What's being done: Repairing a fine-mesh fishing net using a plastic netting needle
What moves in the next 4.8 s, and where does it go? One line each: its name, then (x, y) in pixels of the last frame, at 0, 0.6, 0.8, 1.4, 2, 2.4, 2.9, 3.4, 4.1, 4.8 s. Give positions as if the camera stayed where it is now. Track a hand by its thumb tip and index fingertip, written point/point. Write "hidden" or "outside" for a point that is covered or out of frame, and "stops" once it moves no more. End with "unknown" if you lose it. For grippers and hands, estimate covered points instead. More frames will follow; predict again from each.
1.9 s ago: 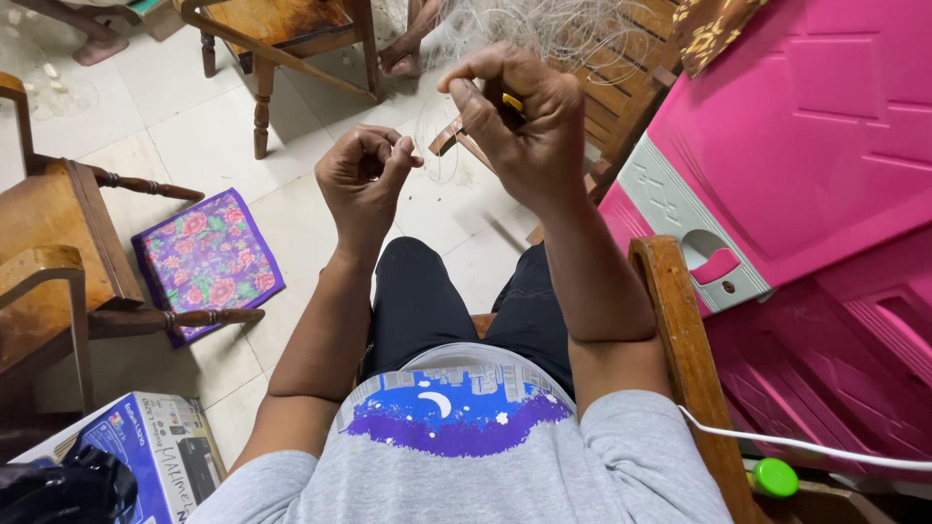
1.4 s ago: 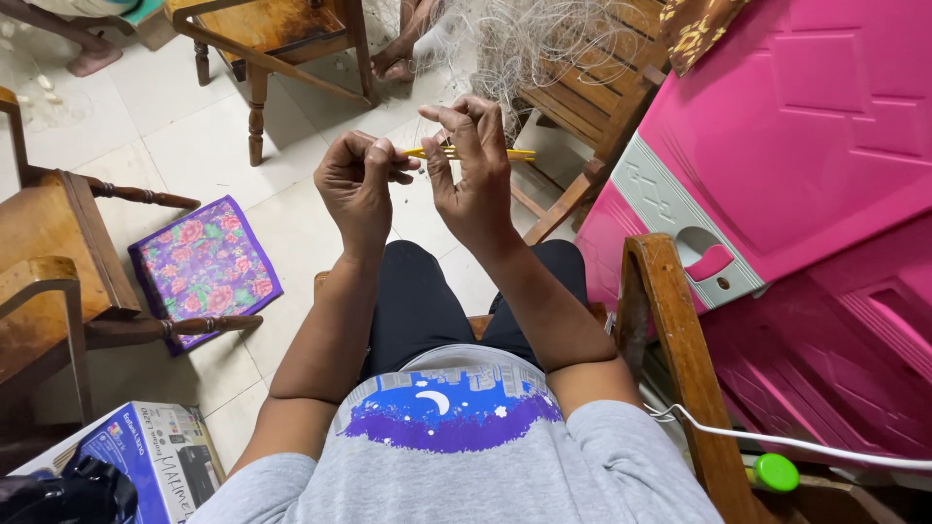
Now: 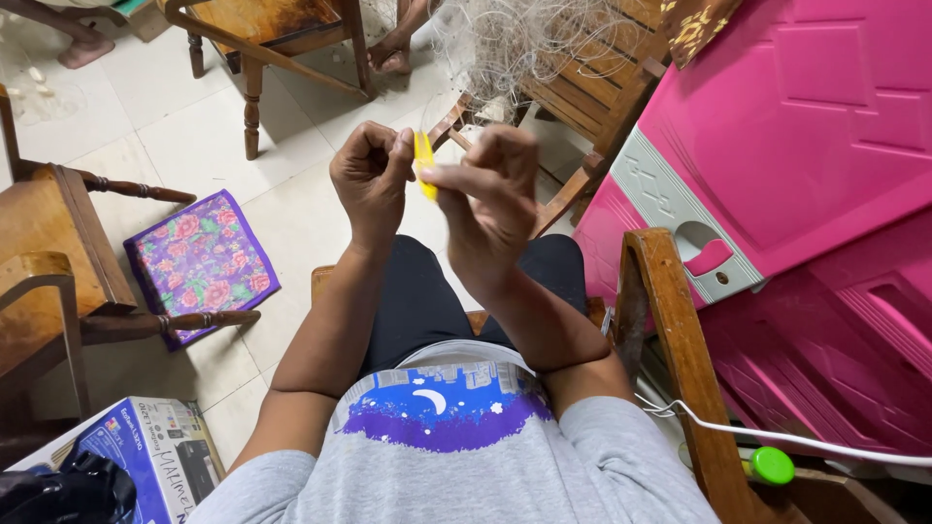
yellow plastic netting needle: (425, 164) (486, 208) (474, 254) (475, 296) (555, 152) (625, 115) (688, 118) (649, 104) (687, 124) (710, 145)
translucent fine-mesh fishing net: (513, 47) (488, 49) (487, 49) (501, 43) (442, 82) (479, 82) (509, 80) (503, 79) (504, 64) (508, 62)
left hand: (409, 130)/(401, 161) (338, 123)/(370, 160) (338, 126)/(369, 160) (401, 142)/(390, 151) (494, 190)/(496, 188) (533, 213)/(547, 192) (593, 225)/(612, 192) (609, 219)/(627, 196) (522, 184)/(533, 192) (380, 149)/(396, 156)
right hand: (429, 178)/(418, 179) (454, 212)/(463, 167) (447, 251)/(435, 232) (428, 280)/(419, 282) (584, 163)/(550, 120) (617, 110)/(569, 100) (660, 116)/(637, 113) (663, 110)/(666, 79) (659, 127)/(653, 128) (685, 124)/(690, 129)

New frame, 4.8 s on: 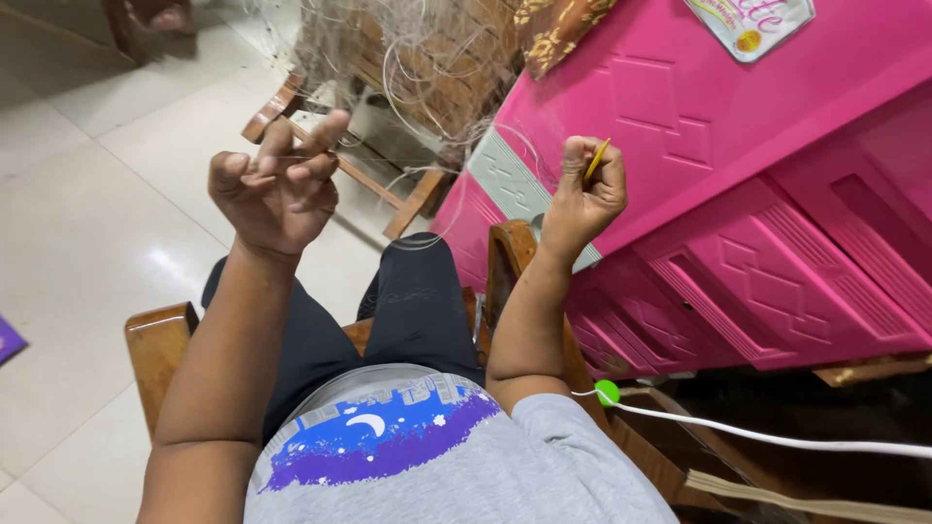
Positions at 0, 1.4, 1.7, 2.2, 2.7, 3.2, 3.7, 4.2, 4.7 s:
yellow plastic netting needle: (594, 163) (533, 234) (548, 230) (544, 212) (564, 236) (562, 233) (555, 199) (576, 166) (306, 117)
translucent fine-mesh fishing net: (405, 65) (482, 31) (479, 48) (457, 53) (473, 56) (477, 42) (446, 15) (354, 14) (325, 28)
left hand: (237, 166)/(261, 174) (110, 157)/(106, 175) (137, 147)/(141, 165) (96, 130)/(102, 154) (103, 124)/(115, 167) (145, 132)/(152, 166) (139, 162)/(163, 172) (168, 168)/(175, 187) (217, 181)/(230, 193)
right hand: (573, 143)/(576, 147) (492, 213)/(494, 213) (513, 208)/(516, 212) (519, 191)/(525, 197) (542, 224)/(540, 218) (539, 220)/(546, 215) (545, 196)/(544, 152) (576, 177)/(570, 130) (337, 114)/(303, 89)

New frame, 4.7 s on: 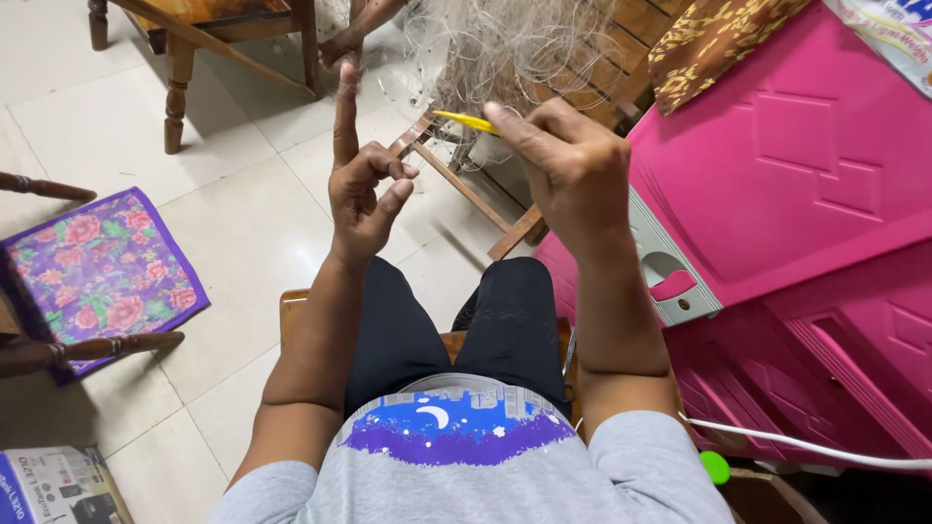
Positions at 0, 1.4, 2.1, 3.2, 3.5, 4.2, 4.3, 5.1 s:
yellow plastic netting needle: (484, 127) (226, 335) (359, 292) (429, 183) (421, 174) (393, 190) (414, 184) (378, 155)
translucent fine-mesh fishing net: (510, 55) (523, 82) (526, 76) stops
left hand: (405, 175)/(409, 187) (397, 179)/(385, 195) (345, 151)/(370, 176) (269, 169)/(346, 182) (256, 192)/(348, 191) (292, 184)/(380, 186) (285, 180)/(380, 178) (306, 180)/(383, 200)
right hand: (508, 126)/(488, 103) (194, 359)/(214, 370) (354, 308)/(347, 276) (438, 193)/(433, 170) (415, 179)/(412, 161) (387, 227)/(373, 215) (382, 265)/(358, 262) (429, 202)/(434, 171)

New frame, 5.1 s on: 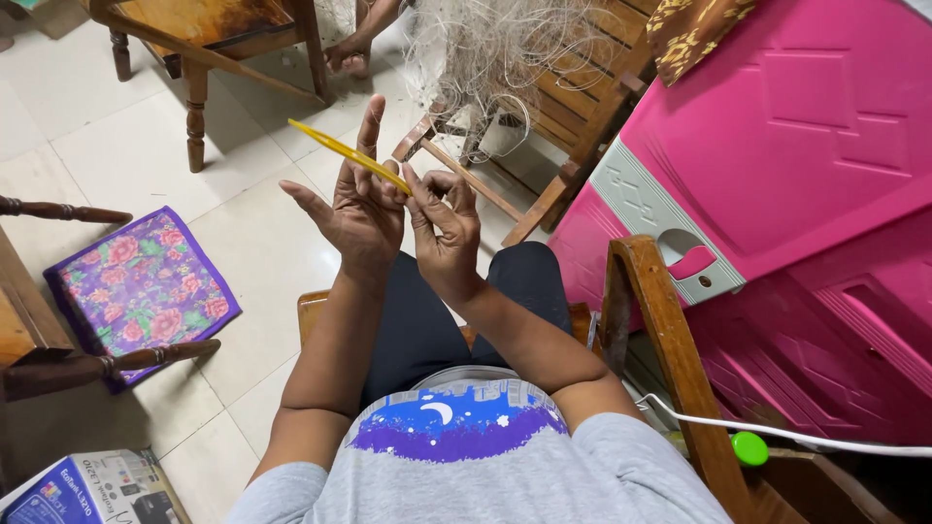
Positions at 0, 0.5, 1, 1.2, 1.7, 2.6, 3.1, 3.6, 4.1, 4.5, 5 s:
yellow plastic netting needle: (352, 156) (347, 176) (373, 208) (363, 284) (369, 303) (407, 252) (417, 271) (316, 170) (305, 171) (298, 251) (350, 288)
left hand: (285, 186)/(364, 200) (291, 206)/(375, 199) (326, 223)/(384, 192) (336, 189)/(376, 190) (363, 175)/(375, 189) (341, 166)/(363, 189) (328, 161)/(353, 183) (332, 187)/(341, 171) (255, 216)/(270, 160) (263, 247)/(257, 170) (330, 183)/(335, 185)
right hand: (409, 198)/(408, 166) (409, 189)/(385, 167) (388, 199)/(376, 179) (352, 289)/(338, 276) (338, 353)/(348, 344) (378, 260)/(402, 266) (398, 243)/(388, 212) (299, 180)/(303, 118) (289, 174)/(297, 105) (278, 247)/(266, 174) (316, 283)/(299, 260)

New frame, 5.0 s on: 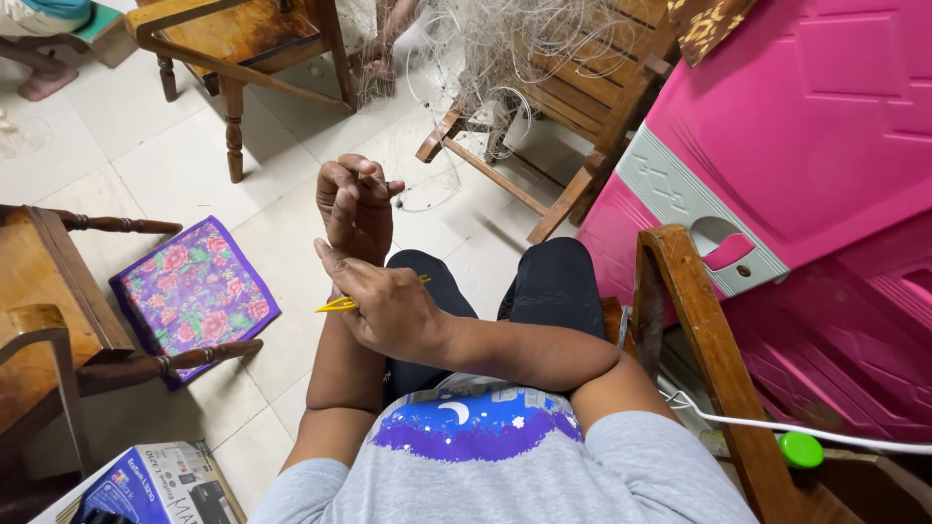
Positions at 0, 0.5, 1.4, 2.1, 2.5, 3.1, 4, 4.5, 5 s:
yellow plastic netting needle: (364, 297) (361, 297) (431, 271) (471, 228) (447, 230) (445, 150) (439, 149) (434, 148) (426, 149)
translucent fine-mesh fishing net: (510, 47) (514, 44) (509, 16) (502, 25) (504, 21) (513, 23) (522, 21) (520, 25) (513, 34)
left hand: (344, 193)/(350, 195) (358, 183)/(356, 175) (295, 174)/(382, 133) (314, 165)/(353, 138) (348, 141)/(344, 135) (345, 130)/(345, 126) (348, 136)/(349, 130) (347, 137)/(348, 131) (355, 135)/(357, 131)
right hand: (330, 294)/(314, 271) (319, 287)/(286, 232) (396, 253)/(369, 246) (441, 218)/(416, 220) (394, 230)/(387, 191) (417, 133)/(409, 98) (416, 131)/(409, 105) (415, 130)/(409, 104) (405, 129)/(400, 114)

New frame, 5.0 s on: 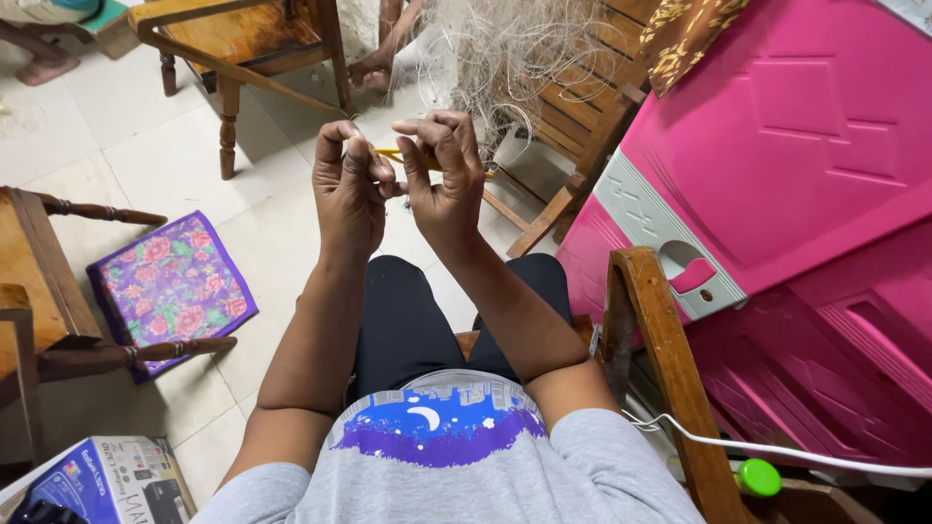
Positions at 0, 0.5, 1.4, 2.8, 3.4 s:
yellow plastic netting needle: (422, 160) (427, 162) (435, 163) (425, 201) (440, 228)
translucent fine-mesh fishing net: (513, 58) (515, 56) (519, 55) (459, 73) (477, 58)
left hand: (355, 142)/(357, 138) (350, 141)/(354, 136) (355, 143)/(357, 140) (384, 138)/(381, 140) (365, 134)/(361, 139)
right hand: (403, 140)/(399, 125) (404, 137)/(402, 128) (411, 139)/(408, 127) (443, 238)/(447, 246) (417, 224)/(398, 216)

